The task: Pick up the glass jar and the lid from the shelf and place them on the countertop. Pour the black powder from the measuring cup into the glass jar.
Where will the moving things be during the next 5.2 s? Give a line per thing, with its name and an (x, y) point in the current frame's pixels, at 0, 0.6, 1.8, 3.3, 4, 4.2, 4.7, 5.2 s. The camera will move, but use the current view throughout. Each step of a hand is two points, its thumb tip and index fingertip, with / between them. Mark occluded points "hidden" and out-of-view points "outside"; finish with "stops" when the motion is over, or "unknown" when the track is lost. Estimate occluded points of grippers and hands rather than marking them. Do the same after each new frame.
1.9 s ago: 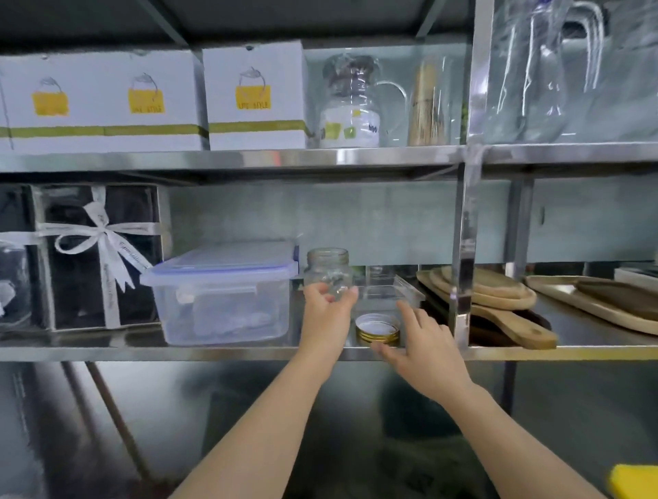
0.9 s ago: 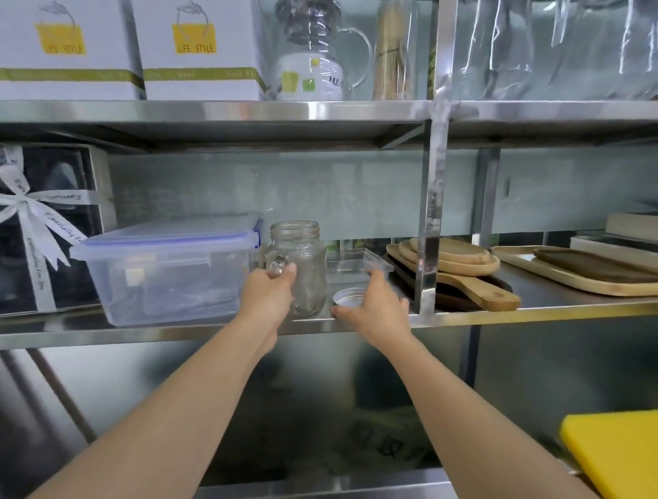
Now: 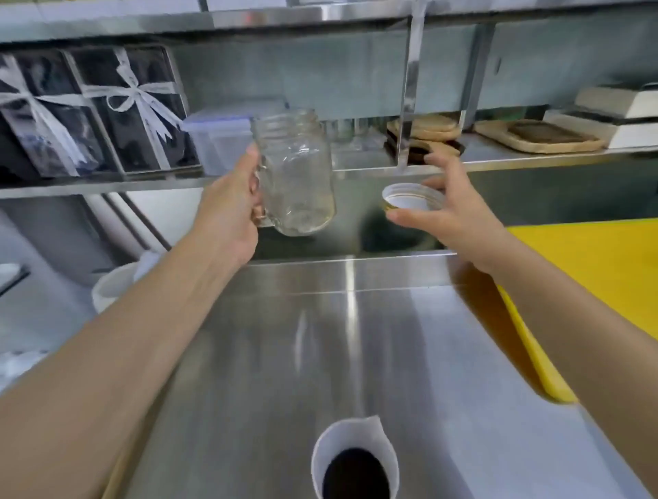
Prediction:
glass jar with handle: (294, 173) (208, 447) outside outside stops
gold metal jar lid: (412, 200) (460, 411) outside outside stops
translucent plastic measuring cup: (355, 463) (355, 463) (355, 463) (370, 494) (347, 473) (326, 474) (313, 475) (307, 469)
left hand: (256, 141)/(255, 169) (167, 395)/(151, 463) outside outside outside/(300, 478) outside/(281, 485) outside outside
right hand: (387, 210)/(419, 153) (418, 421)/(465, 332) outside outside outside outside outside/(326, 407) (321, 474)/outside

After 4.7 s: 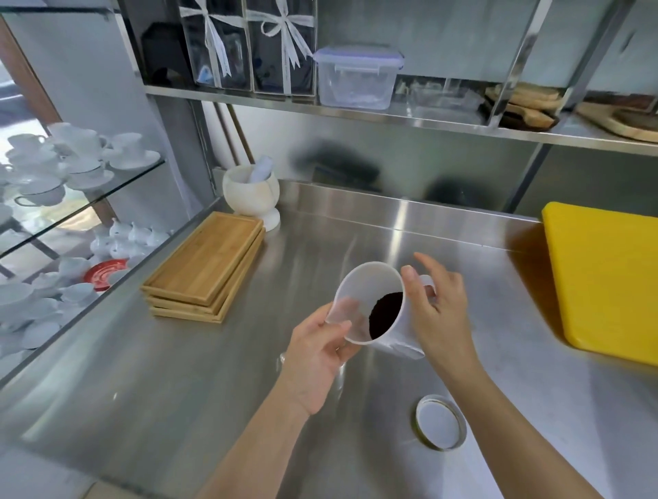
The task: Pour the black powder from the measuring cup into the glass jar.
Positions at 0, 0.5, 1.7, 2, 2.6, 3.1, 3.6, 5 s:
glass jar with handle: (335, 376) (335, 376) (319, 357) stops
translucent plastic measuring cup: (378, 308) (377, 301) (365, 301) (358, 297) (353, 298) (349, 299) (348, 294) (344, 288)
left hand: (348, 325)/(359, 302) (326, 297)/(340, 287) (291, 331)/(291, 367) (292, 331)/(293, 365) (291, 331)/(287, 368) (291, 331)/(290, 368) stops
right hand: (407, 270)/(410, 249) (405, 273)/(403, 290) (354, 273)/(368, 270) (335, 272)/(353, 266) (324, 278)/(347, 267) (318, 282)/(343, 269) (317, 279)/(341, 268) (311, 281)/(336, 268)

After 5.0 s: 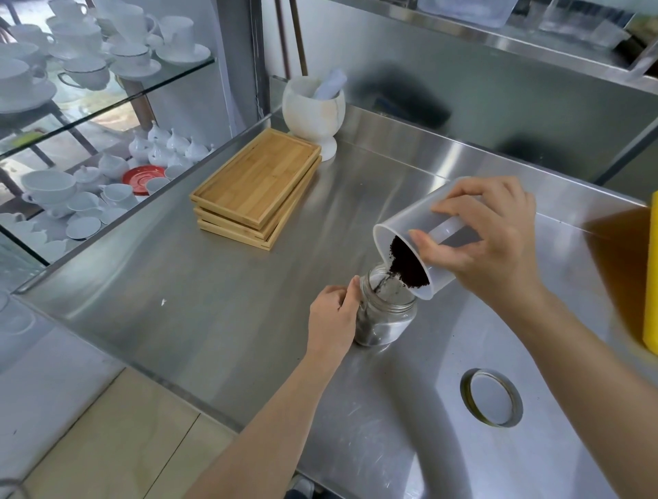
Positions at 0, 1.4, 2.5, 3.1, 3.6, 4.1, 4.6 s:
right hand: (410, 223)/(439, 213) (404, 231)/(432, 222) (401, 235)/(431, 228) (404, 234)/(436, 221) (398, 235)/(431, 225) (406, 227)/(439, 218) (401, 232)/(432, 217)

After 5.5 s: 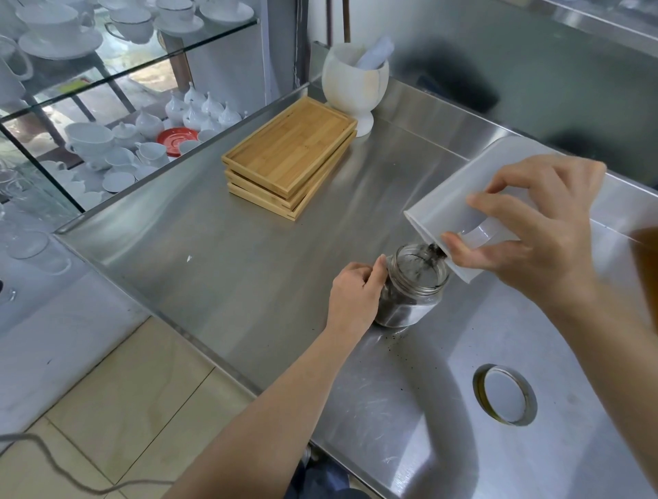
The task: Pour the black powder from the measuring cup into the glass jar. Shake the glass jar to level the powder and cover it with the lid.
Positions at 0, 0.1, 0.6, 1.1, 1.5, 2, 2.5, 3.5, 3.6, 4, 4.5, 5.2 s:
glass jar with handle: (411, 288) (411, 288) (411, 289) (409, 290) (411, 288) (411, 287) (409, 287) (405, 287) (408, 290) (418, 312) (441, 296) (465, 295)
translucent plastic measuring cup: (474, 208) (472, 210) (465, 211) (464, 212) (478, 219) (503, 246) (489, 274) (501, 269) stops
left hand: (381, 257)/(376, 298) (381, 257)/(372, 296) (382, 257)/(375, 294) (383, 257)/(379, 293) (381, 256)/(380, 295) (380, 257)/(390, 292) (378, 257)/(384, 291) (378, 256)/(368, 290) (385, 254)/(369, 288) (397, 272)/(393, 301) (418, 242)/(416, 274) (452, 226)/(453, 216)
right hand: (440, 213)/(477, 201) (437, 217)/(475, 204) (426, 229)/(466, 209) (426, 235)/(462, 212) (464, 209)/(489, 199) (566, 225)/(545, 245) (551, 273)/(528, 290) (412, 314)/(438, 271) (409, 321)/(432, 270) (403, 351)/(427, 283) (416, 338)/(449, 263) (434, 327)/(464, 271)

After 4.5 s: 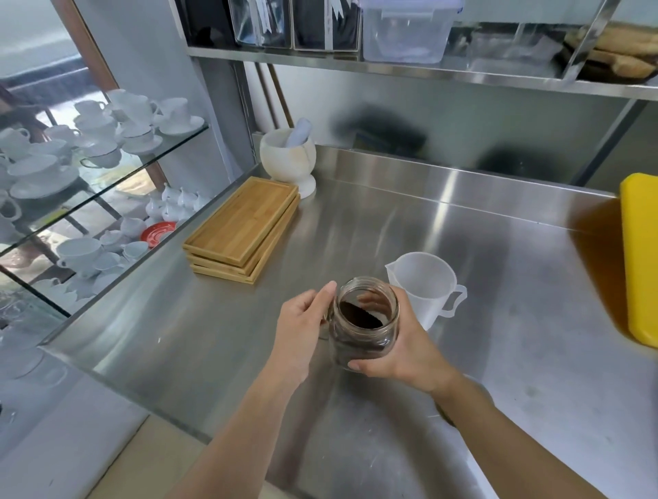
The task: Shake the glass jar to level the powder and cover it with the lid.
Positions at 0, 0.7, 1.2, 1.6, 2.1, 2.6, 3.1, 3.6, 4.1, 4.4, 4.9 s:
glass jar with handle: (364, 322) (384, 317) (393, 331) (411, 332) (408, 337) (390, 330) (393, 323) (387, 328) (395, 353) stops
left hand: (331, 281)/(341, 308) (339, 264)/(350, 254) (357, 287)/(352, 255) (377, 301)/(370, 267) (372, 306)/(377, 326) (357, 289)/(349, 325) (353, 290)/(367, 323) (351, 294)/(354, 314) (367, 314)/(362, 338) (371, 311)/(367, 332) (366, 310)/(361, 341)
right hand: (351, 365)/(365, 292) (358, 351)/(383, 296) (369, 371)/(398, 308) (388, 369)/(416, 308) (390, 380)/(412, 307) (442, 337)/(453, 277) (419, 334)/(454, 278) (378, 370)/(403, 293) (385, 391)/(394, 322) (383, 387)/(396, 317) (408, 389)/(418, 315)

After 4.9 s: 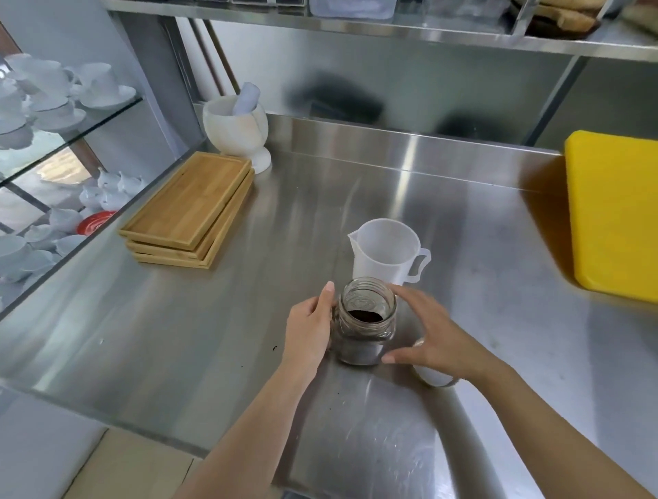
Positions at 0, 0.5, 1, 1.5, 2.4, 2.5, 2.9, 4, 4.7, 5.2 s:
gold metal jar lid: (436, 370) (428, 359) (443, 304) (384, 276) (352, 295) (350, 296) (351, 295) (349, 297) (343, 294) (347, 298)
left hand: (331, 283)/(328, 315) (330, 283)/(318, 318) (330, 285)/(326, 322) stops
right hand: (379, 357)/(384, 282) (415, 387)/(411, 325) (417, 317)/(426, 286) (366, 304)/(400, 287) (347, 320)/(358, 276) (352, 323)/(354, 280) (374, 328)/(341, 278) (368, 330)/(340, 283) (329, 310)/(368, 274) (359, 334)/(342, 281)

